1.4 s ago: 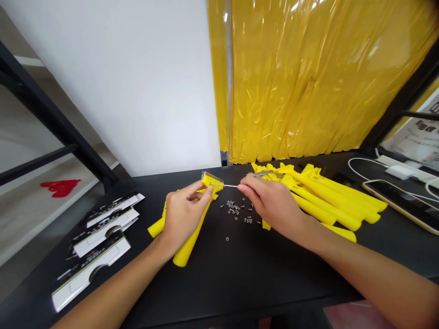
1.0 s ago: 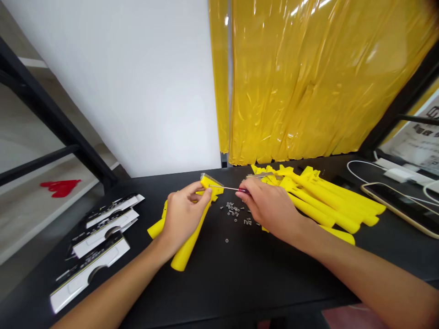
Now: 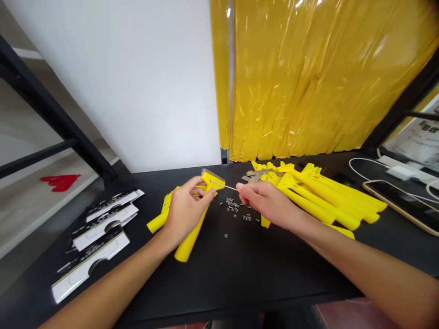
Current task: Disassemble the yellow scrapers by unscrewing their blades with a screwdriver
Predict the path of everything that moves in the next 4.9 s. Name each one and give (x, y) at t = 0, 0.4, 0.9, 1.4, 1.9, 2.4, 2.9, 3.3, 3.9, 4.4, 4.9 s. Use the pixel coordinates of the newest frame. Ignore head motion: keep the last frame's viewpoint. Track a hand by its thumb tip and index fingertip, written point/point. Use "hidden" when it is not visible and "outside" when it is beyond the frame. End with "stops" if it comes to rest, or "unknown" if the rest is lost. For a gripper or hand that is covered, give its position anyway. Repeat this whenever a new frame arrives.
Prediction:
screwdriver with dark red handle: (238, 190) (233, 212) (231, 235) (232, 238) (233, 204) (243, 193) (238, 202) (239, 189) (239, 189) (236, 192) (246, 184)
yellow scraper with fitted blade: (197, 221) (195, 210) (194, 207) (189, 211) (192, 231) (195, 237) (197, 243) (197, 243) (197, 241) (195, 238) (201, 224)
left hand: (216, 191)/(212, 185) (211, 183)/(208, 179) (209, 182)/(208, 182) (206, 179)/(204, 192) (221, 196)/(218, 206) (229, 204)/(225, 220) (232, 207)/(228, 226) (235, 208)/(228, 222) (233, 207)/(229, 221) (229, 204)/(228, 219) (223, 218)/(233, 194)
right hand: (237, 185)/(248, 205) (228, 220)/(235, 217) (228, 236)/(223, 236) (226, 239)/(225, 240) (222, 213)/(224, 214) (229, 196)/(229, 198) (230, 203)/(227, 205) (225, 204)/(232, 198) (224, 206)/(232, 204) (225, 204)/(237, 210) (231, 193)/(248, 200)

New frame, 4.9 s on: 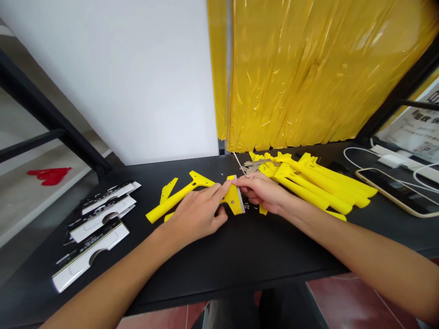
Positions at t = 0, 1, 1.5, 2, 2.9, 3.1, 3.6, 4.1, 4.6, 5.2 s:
screwdriver with dark red handle: (244, 174) (244, 189) (245, 172) (240, 174) (242, 164) (245, 158) (243, 173) (243, 179) (244, 180) (246, 183)
yellow scraper with fitted blade: (200, 214) (187, 208) (201, 216) (206, 225) (201, 219) (199, 219) (200, 222) (200, 225) (202, 227) (203, 233)
left hand: (222, 208)/(231, 183) (212, 177)/(210, 187) (223, 186)/(227, 191) (229, 192)/(231, 199) (224, 186)/(223, 193) (224, 183)/(221, 194) (224, 187)/(223, 197) (226, 193)/(225, 203) (226, 190)/(227, 199) (232, 193)/(232, 202)
right hand: (230, 183)/(246, 189) (240, 192)/(241, 194) (229, 182)/(230, 184) (227, 186)/(231, 191) (243, 165)/(238, 160) (246, 161)/(250, 159) (240, 172)/(240, 175) (231, 182)/(242, 183) (234, 186)/(236, 185) (233, 190)/(236, 189)

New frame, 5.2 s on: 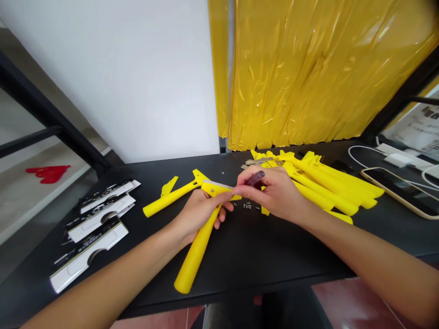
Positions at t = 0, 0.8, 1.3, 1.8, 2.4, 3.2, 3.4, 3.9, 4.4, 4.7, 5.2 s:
screwdriver with dark red handle: (248, 183) (248, 175) (245, 176) (250, 181) (248, 183) (245, 180) (242, 179) (242, 179) (241, 169) (235, 174) (233, 175)
yellow scraper with fitted blade: (203, 234) (197, 234) (198, 231) (200, 231) (199, 234) (197, 233) (197, 234) (195, 224) (185, 209) (184, 191) (193, 191)
left hand: (233, 193)/(233, 202) (228, 189)/(228, 198) (226, 189)/(227, 197) (230, 192)/(230, 200) (230, 193)/(230, 202) (227, 191)/(226, 205) (224, 189)/(225, 202) (218, 181)/(218, 196) (207, 173)/(202, 180) (203, 175)/(205, 161) (204, 180)/(207, 164)
right hand: (234, 190)/(238, 189) (247, 173)/(247, 172) (240, 181)/(242, 179) (239, 177)/(252, 182) (241, 180)/(257, 186) (243, 175)/(252, 178) (244, 175)/(239, 167) (241, 182)/(246, 179) (243, 170)/(246, 176) (238, 178)/(237, 186) (235, 175)/(235, 186)

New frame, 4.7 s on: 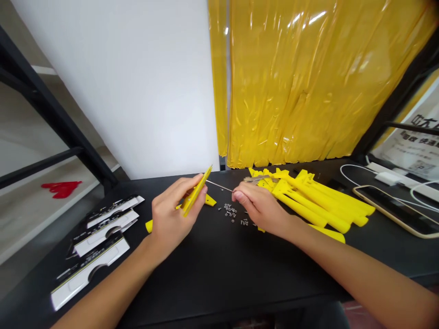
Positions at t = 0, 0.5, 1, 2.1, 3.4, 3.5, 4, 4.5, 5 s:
screwdriver with dark red handle: (233, 191) (231, 193) (228, 197) (234, 198) (246, 180) (244, 183) (251, 191) hidden hidden
yellow scraper with fitted blade: (188, 206) (195, 206) (187, 206) (198, 201) (144, 214) (142, 215) (149, 214) stops
yellow scraper handle: (154, 224) (154, 224) (154, 224) (154, 224) (154, 224) (154, 224) (190, 207) (178, 209) (192, 222)
right hand: (236, 195)/(235, 203) (233, 192)/(233, 203) (229, 199)/(232, 212) (232, 196)/(244, 212) (243, 183)/(250, 191) (244, 186)/(248, 192) (250, 193)/(251, 195) (259, 191)/(251, 188) (250, 194)/(248, 193)

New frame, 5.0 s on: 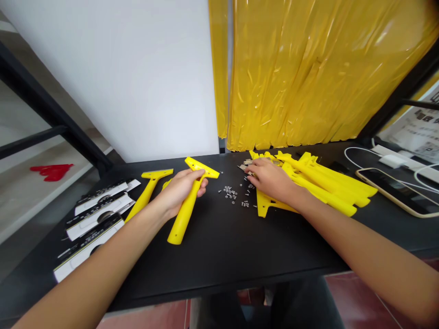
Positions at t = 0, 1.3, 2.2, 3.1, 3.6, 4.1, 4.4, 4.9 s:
yellow scraper handle: (189, 203) (195, 203) (195, 208) (201, 220) (197, 222) (194, 217) (190, 216) (188, 216)
silver metal blade: hidden hidden (254, 159) (232, 187) (231, 191) (228, 177) (227, 177) (223, 181)
left hand: (207, 171)/(203, 180) (211, 171)/(209, 178) (217, 175)/(215, 181) (235, 193)/(230, 201) (234, 198)/(232, 202) (224, 180)/(224, 192) (224, 179)/(223, 190) (229, 184)/(224, 194)
right hand: (250, 177)/(247, 176) (255, 172)/(247, 172) (252, 160)/(250, 162) (230, 184)/(230, 173) (229, 190)/(225, 166) (239, 181)/(234, 186) (237, 187)/(229, 189) (231, 187)/(224, 176)

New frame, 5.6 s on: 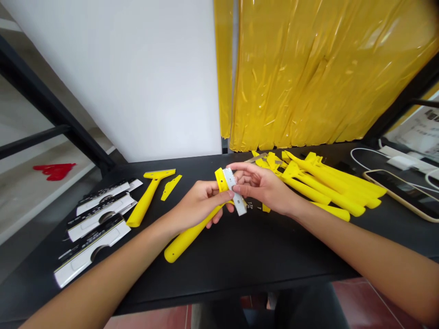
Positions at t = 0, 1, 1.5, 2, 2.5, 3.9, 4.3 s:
yellow scraper handle: (198, 225) (195, 216) (196, 225) (194, 226) (196, 220) (199, 212) (201, 208)
silver metal blade: (235, 191) (232, 168) (229, 184) (230, 188) stops
small yellow clamp plate: (171, 186) (171, 186) (171, 186) (171, 186) (171, 186) (219, 176) (230, 191)
left hand: (238, 193)/(235, 202) (231, 186)/(227, 193) (233, 186)/(228, 203) (234, 190)/(227, 206) (210, 173)/(210, 188) (211, 180)/(222, 175) (226, 192)/(235, 188)
right hand: (235, 190)/(228, 171) (234, 179)/(236, 176) (229, 185)/(238, 192) (229, 195)/(232, 197) (228, 201)/(233, 200) (230, 196)/(237, 196) (230, 194)/(234, 193)

